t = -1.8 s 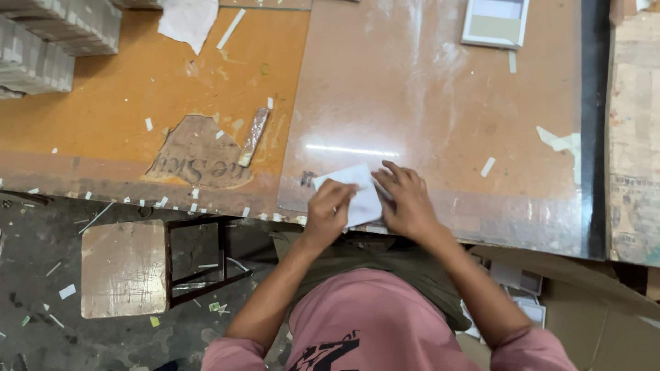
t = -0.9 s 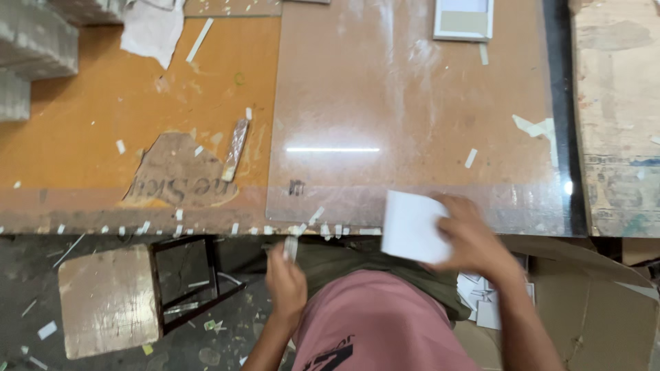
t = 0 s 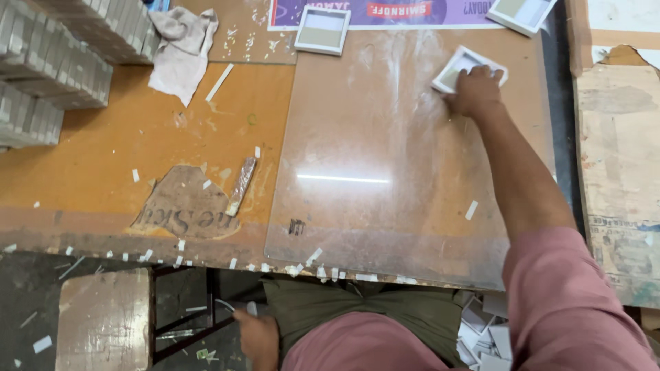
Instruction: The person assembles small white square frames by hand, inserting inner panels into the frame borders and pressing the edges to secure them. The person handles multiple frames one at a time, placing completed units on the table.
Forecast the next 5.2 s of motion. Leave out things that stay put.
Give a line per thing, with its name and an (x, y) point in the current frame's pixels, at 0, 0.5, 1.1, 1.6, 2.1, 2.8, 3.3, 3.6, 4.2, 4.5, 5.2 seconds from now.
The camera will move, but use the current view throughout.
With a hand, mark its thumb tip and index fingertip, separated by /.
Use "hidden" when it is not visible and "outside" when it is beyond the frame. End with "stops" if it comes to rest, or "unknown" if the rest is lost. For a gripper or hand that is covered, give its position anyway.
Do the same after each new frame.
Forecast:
small white square box frame: (469, 75) (377, 194) (377, 194) (375, 195) (376, 196) (373, 197) (375, 229) (379, 228) (383, 223) (368, 226) (344, 232)
flat pale smoothing stick: (253, 310) (346, 226) (320, 236) (322, 221) (311, 229) (329, 248) (349, 252) (334, 218) (358, 228) (346, 249) (339, 254)
left hand: (260, 316)/(244, 312) (356, 227)/(346, 208) (348, 217)/(346, 203) (339, 222)/(339, 204) (344, 225)/(351, 215) (339, 245)/(349, 236) (369, 254)/(385, 237) (368, 217)/(386, 196) (367, 227)/(371, 213) (355, 255)/(363, 238) (341, 253)/(351, 237)
right hand: (441, 99)/(461, 76) (362, 188)/(389, 174) (363, 188)/(390, 175) (349, 203)/(386, 178) (362, 195)/(383, 179) (357, 180)/(372, 191) (386, 210)/(374, 230) (386, 215)/(370, 230) (373, 250)/(367, 228) (354, 256)/(354, 245) (330, 267)/(335, 256)

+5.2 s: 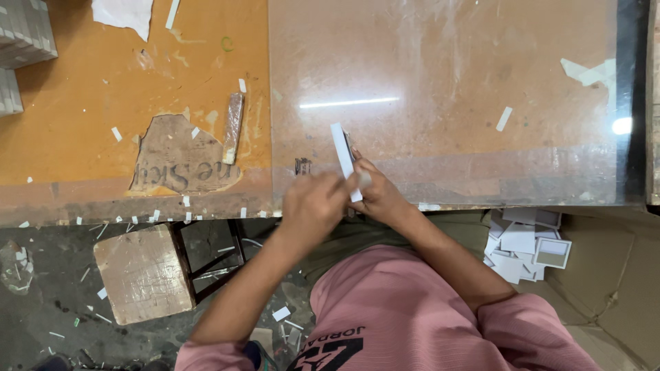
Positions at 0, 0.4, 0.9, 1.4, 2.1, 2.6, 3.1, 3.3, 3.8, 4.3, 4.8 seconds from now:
small white square box frame: (346, 162) (350, 157) (364, 157) (357, 161) (346, 172) (344, 181) (351, 170) (350, 175) (364, 190) (353, 176) (357, 171)
flat pale smoothing stick: (345, 185) (326, 155) (344, 205) (310, 184) (330, 225) (316, 165) (333, 215) (287, 153) (338, 217) (327, 217) (314, 139)
left hand: (348, 184)/(356, 167) (341, 153)/(337, 117) (369, 200)/(357, 181) (316, 183)/(313, 160) (355, 215)/(365, 187) (333, 162)/(327, 135) (363, 202)/(370, 181) (312, 132)/(305, 101) (377, 210)/(376, 189) (370, 212)/(367, 193) (315, 142)/(315, 118)
right hand: (342, 198)/(345, 187) (343, 193)/(342, 174) (367, 214)/(365, 183) (374, 196)/(361, 172) (365, 209)/(355, 203) (363, 210)/(353, 192) (377, 207)/(358, 172) (374, 203)/(358, 172) (384, 216)/(361, 164) (403, 177)/(351, 149) (373, 172)/(384, 141)

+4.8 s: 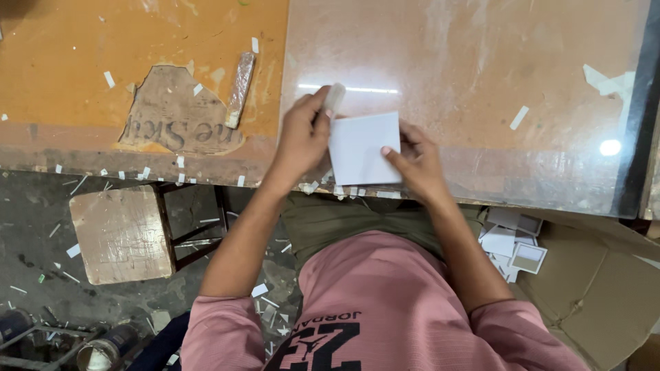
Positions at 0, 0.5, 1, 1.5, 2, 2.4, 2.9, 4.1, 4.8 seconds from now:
small white square box frame: (365, 149) (366, 135) (355, 114) (350, 118) (308, 140) (326, 133) (317, 126) hidden hidden
small white square box frame: outside outside outside outside outside outside outside outside (385, 126)
flat pale smoothing stick: (326, 109) (341, 130) (319, 115) (349, 154) (355, 141) (307, 116) (301, 182) (325, 195) (330, 148)
left hand: (328, 112)/(330, 87) (361, 136)/(368, 112) (338, 106)/(338, 97) (361, 163)/(378, 144) (356, 141)/(359, 124) (319, 107)/(331, 92) (305, 186)/(311, 172) (323, 173)/(329, 167) (329, 149)/(332, 131)
right hand: (381, 152)/(394, 123) (371, 170)/(389, 103) (375, 161)/(394, 100) (370, 146)/(389, 106) (360, 180)/(373, 114) (315, 180)/(360, 124) (328, 171)/(336, 128) (470, 114)/(509, 86) (401, 139)/(399, 122)

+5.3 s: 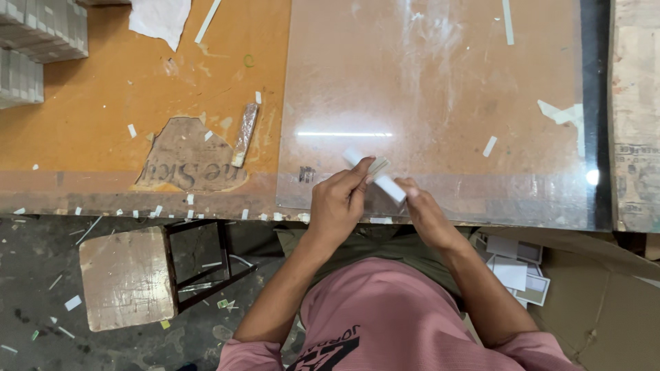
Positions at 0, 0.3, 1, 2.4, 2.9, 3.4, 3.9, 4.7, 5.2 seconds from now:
small white square box frame: (375, 179) (374, 156) (375, 170) (364, 162) (385, 182) (386, 177) (379, 177) (384, 170) (366, 148)
flat pale smoothing stick: (363, 176) (371, 189) (362, 181) (366, 192) (348, 177) (360, 215) (339, 141) (329, 124) (338, 129)
left hand: (366, 178)/(372, 156) (375, 191)/(384, 175) (374, 183)/(373, 162) (368, 190)/(377, 171) (360, 176)/(364, 161) (387, 216)/(391, 196) (354, 139)/(352, 124) (337, 122)/(336, 111) (355, 127)/(364, 116)
right hand: (412, 188)/(386, 183) (392, 187)/(378, 179) (372, 205)/(365, 188) (388, 193)/(368, 166) (375, 212)/(372, 170) (389, 227)/(368, 177) (372, 214)/(366, 190) (411, 190)/(398, 196) (367, 198)/(397, 127)

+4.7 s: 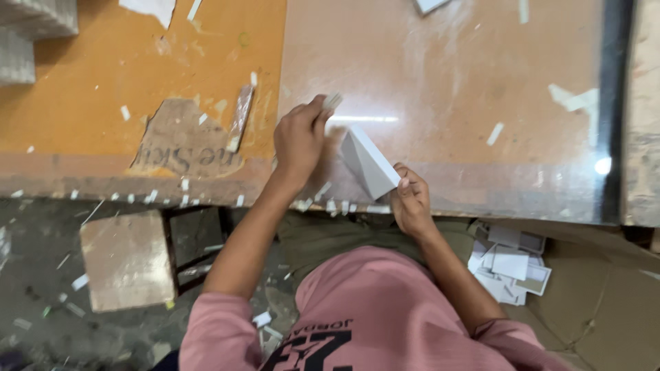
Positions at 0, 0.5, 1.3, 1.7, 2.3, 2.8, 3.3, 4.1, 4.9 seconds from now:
small white square box frame: (369, 162) (351, 142) (350, 137) (352, 135) (353, 139) (372, 137) hidden hidden hidden
small white square box frame: (432, 4) (432, 4) (432, 4) (432, 4) (432, 4) (432, 4) (432, 4) (388, 116) (376, 163)
flat pale smoothing stick: (319, 115) (330, 121) (307, 131) (342, 170) (354, 143) (309, 184) (311, 191) (307, 163) (326, 167)
left hand: (326, 113)/(326, 101) (347, 118)/(356, 106) (332, 130)/(340, 119) (355, 171)/(354, 170) (378, 133)/(381, 124) (328, 193)/(339, 184) (324, 197)/(336, 186) (310, 161)/(310, 141) (370, 155)/(364, 136)
right hand: (406, 181)/(394, 187) (363, 190)/(390, 116) (359, 175)/(371, 106) (360, 168)/(377, 104) (368, 168)/(388, 91) (384, 176)/(395, 126) (541, 229)/(618, 188) (411, 141)/(397, 127) (378, 183)/(382, 165)

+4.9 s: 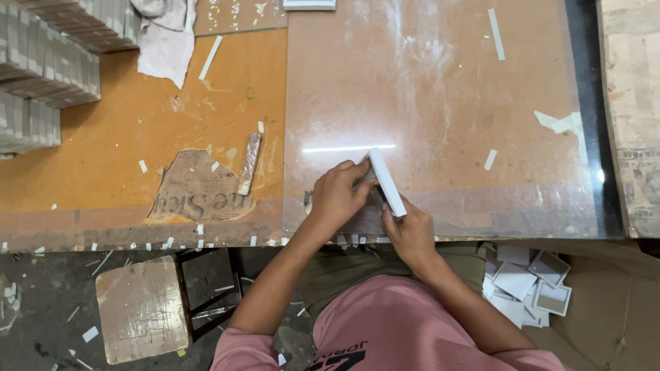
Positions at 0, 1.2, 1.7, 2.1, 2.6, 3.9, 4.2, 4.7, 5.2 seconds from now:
small white square box frame: (385, 182) (368, 190) (389, 203) (373, 185) (373, 196) (381, 191) (390, 200) (375, 188) (376, 192)
flat pale smoothing stick: (335, 192) (343, 185) (377, 211) (371, 229) (333, 162) (323, 156) (375, 194) (382, 226) (341, 166)
left hand: (376, 179)/(370, 162) (376, 193)/(341, 148) (408, 217)/(384, 171) (398, 220)/(401, 203) (351, 148)/(355, 148) (342, 157)/(346, 139) (394, 200)/(383, 172) (410, 230)/(400, 213) (364, 161)/(356, 149)
right hand: (385, 205)/(388, 189) (377, 204)/(375, 188) (393, 221)/(387, 192) (384, 208)/(386, 190) (381, 208)/(379, 189) (391, 209)/(386, 183) (387, 210)/(381, 183) (376, 217)/(381, 183) (387, 211)/(381, 179)

